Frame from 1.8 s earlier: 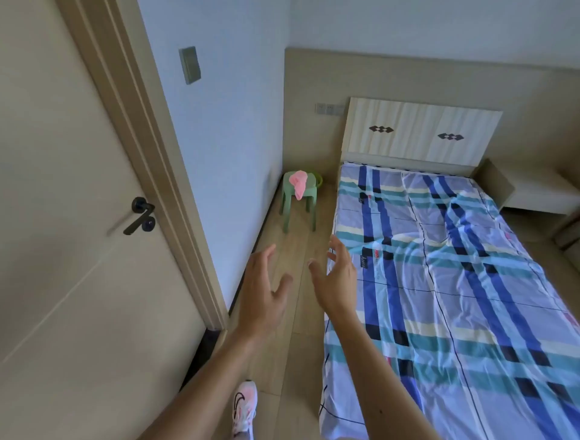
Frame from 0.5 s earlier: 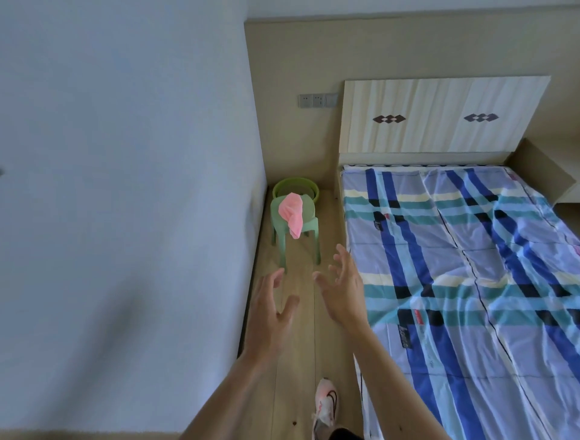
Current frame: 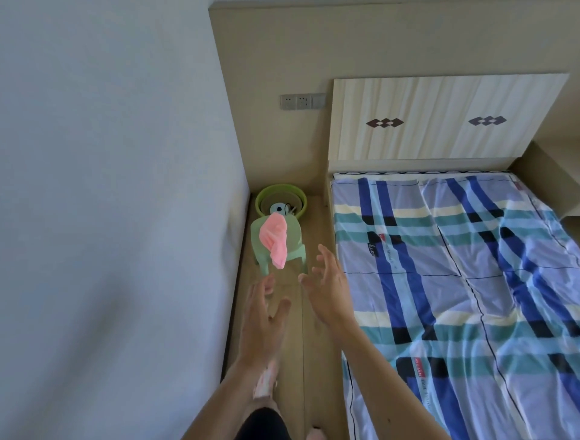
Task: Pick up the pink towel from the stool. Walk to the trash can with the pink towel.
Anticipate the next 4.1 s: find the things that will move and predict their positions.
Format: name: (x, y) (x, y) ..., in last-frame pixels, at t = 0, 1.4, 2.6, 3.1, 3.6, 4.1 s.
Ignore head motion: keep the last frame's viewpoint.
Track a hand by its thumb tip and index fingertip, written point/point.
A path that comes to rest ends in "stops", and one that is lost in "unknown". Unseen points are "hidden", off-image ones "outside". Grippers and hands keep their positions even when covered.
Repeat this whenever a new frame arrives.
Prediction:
pink towel: (275, 238) (275, 231) (453, 331) outside hidden hidden
left hand: (288, 297)/(277, 275) (286, 242)/(278, 240) (461, 337)/(479, 345) outside unknown
right hand: (303, 273)/(322, 242) (304, 222)/(314, 213) (453, 356)/(475, 350) outside unknown

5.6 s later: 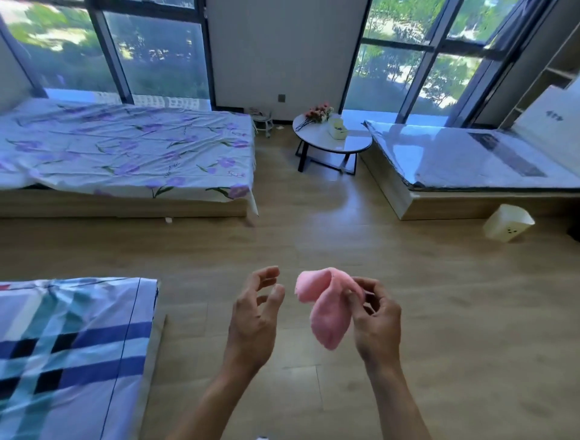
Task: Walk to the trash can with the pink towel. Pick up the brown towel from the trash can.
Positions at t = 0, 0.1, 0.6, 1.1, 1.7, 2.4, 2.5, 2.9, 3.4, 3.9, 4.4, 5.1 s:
pink towel: (327, 302) (330, 273) (338, 167) (332, 130) (321, 93) (303, 67) (298, 65) (286, 54) (279, 51) (273, 69) (273, 88) (274, 88)
light brown towel: hidden hidden hidden (256, 114) (256, 114) (256, 114) (256, 114) (256, 114) (256, 114) (256, 114) (256, 114) (258, 102)
left hand: (279, 284)/(280, 269) (286, 253)/(286, 240) (315, 149)/(310, 147) (315, 112)/(312, 113) (305, 77)/(303, 76) (290, 54)/(288, 55) (285, 52)/(284, 53) (272, 44)/(272, 44) (268, 44)/(268, 44) (265, 72)/(265, 74) (265, 102)/(264, 105) (263, 95)/(262, 97)
right hand: (348, 288)/(347, 283) (350, 259)/(349, 254) (348, 157)/(348, 153) (338, 123)/(337, 119) (327, 89)/(326, 85) (307, 63)/(307, 61) (301, 62)/(301, 60) (290, 51)/(289, 49) (282, 50)/(282, 48) (276, 69)/(276, 67) (276, 88)/(276, 86) (276, 88)/(276, 86)

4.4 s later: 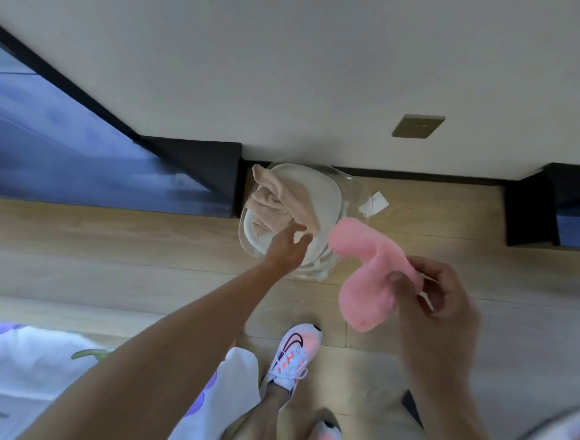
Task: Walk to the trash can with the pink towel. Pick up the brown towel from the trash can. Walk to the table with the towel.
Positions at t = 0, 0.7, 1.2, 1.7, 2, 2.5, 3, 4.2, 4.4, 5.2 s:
pink towel: (372, 269) (380, 235) outside hidden hidden hidden hidden hidden hidden hidden
light brown towel: (279, 203) (279, 192) (498, 166) hidden hidden hidden hidden hidden hidden hidden
left hand: (310, 235)/(306, 229) (300, 196)/(300, 192) outside unknown
right hand: (398, 279)/(402, 265) (399, 237)/(403, 223) outside unknown

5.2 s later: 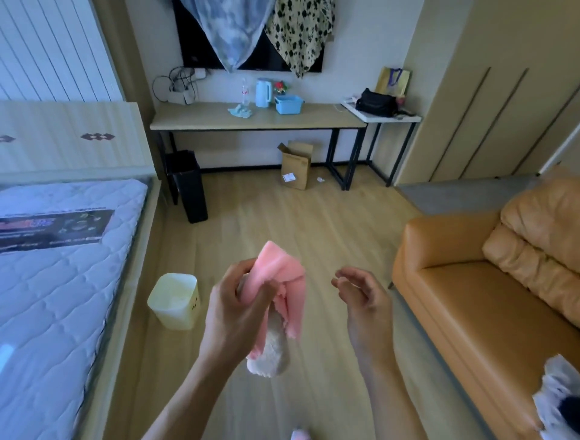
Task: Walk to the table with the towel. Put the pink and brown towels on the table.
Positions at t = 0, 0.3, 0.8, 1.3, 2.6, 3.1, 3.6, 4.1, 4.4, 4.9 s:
pink towel: (275, 281) (298, 174) (274, 110) (270, 83) (252, 61) (237, 73) (231, 94) stops
light brown towel: (270, 349) (328, 129) (282, 72) (280, 45) (261, 27) (249, 47) (238, 70) stops
light blue towel: (240, 112) (240, 112) (240, 112) (240, 112) (240, 112) (240, 112) (240, 112) (245, 112) (246, 104) (257, 76)
left hand: (273, 281)/(271, 270) (288, 196)/(287, 190) (269, 130)/(269, 125) (264, 100)/(264, 97) (247, 73)/(246, 70) (231, 84)/(228, 81) (229, 106)/(225, 102) (244, 111)/(243, 110) (246, 99)/(246, 99) (255, 68)/(255, 63)
right hand: (339, 281)/(338, 272) (335, 190)/(332, 189) (306, 135)/(304, 133) (288, 105)/(288, 106) (261, 77)/(261, 77) (255, 82)/(254, 82) (253, 87)/(252, 89) (256, 89)/(256, 91) (257, 88)/(257, 89) (256, 68)/(254, 65)

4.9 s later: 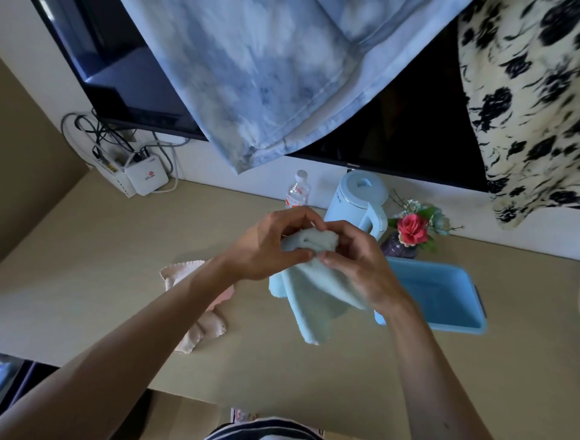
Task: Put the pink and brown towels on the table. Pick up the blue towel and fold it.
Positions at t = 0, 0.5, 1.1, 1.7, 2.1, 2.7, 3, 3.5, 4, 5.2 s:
light blue towel: (313, 281) (323, 274) (303, 290) (312, 282) (298, 343) (294, 343) (294, 343) (297, 339) (303, 328) (303, 346)
left hand: (311, 254)/(321, 232) (301, 266)/(297, 256) (271, 264)/(264, 254) (251, 293)/(248, 283) (244, 352)/(242, 343) (250, 317)/(247, 317) (252, 311)/(247, 308) (273, 343)/(278, 329) (295, 339)/(301, 310) (290, 356)/(276, 359)
right hand: (318, 257)/(316, 232) (372, 244)/(381, 241) (377, 272)/(373, 257) (375, 306)/(373, 300) (354, 388)/(354, 385) (349, 339)/(349, 342) (347, 329)/(348, 331) (325, 350)/(328, 335) (309, 389)/(313, 365) (313, 366)/(313, 350)

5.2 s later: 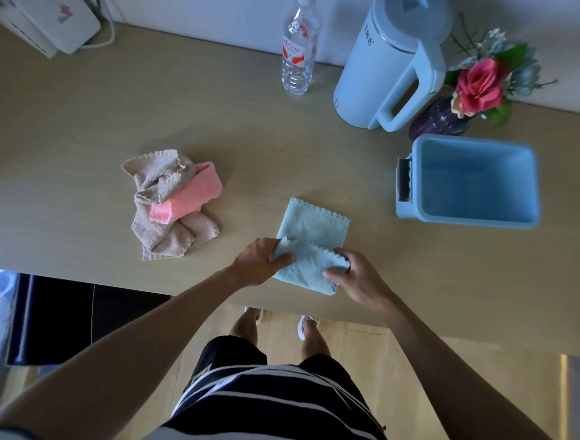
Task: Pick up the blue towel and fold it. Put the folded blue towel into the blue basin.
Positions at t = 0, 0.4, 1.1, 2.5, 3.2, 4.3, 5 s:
light blue towel: (311, 247) (312, 241) (310, 233) (330, 234) (511, 186) (459, 192) (464, 189)
left hand: (296, 258)/(280, 261) (289, 248)/(283, 243) (284, 229)/(278, 220) (321, 238)/(318, 227) (477, 168)/(478, 136) (447, 212)/(443, 175) (472, 200)/(461, 181)
right hand: (322, 269)/(323, 251) (334, 233)/(335, 221) (338, 217)/(342, 218) (343, 269)/(382, 243) (539, 205)/outside (490, 193)/(483, 177) (465, 197)/(468, 180)

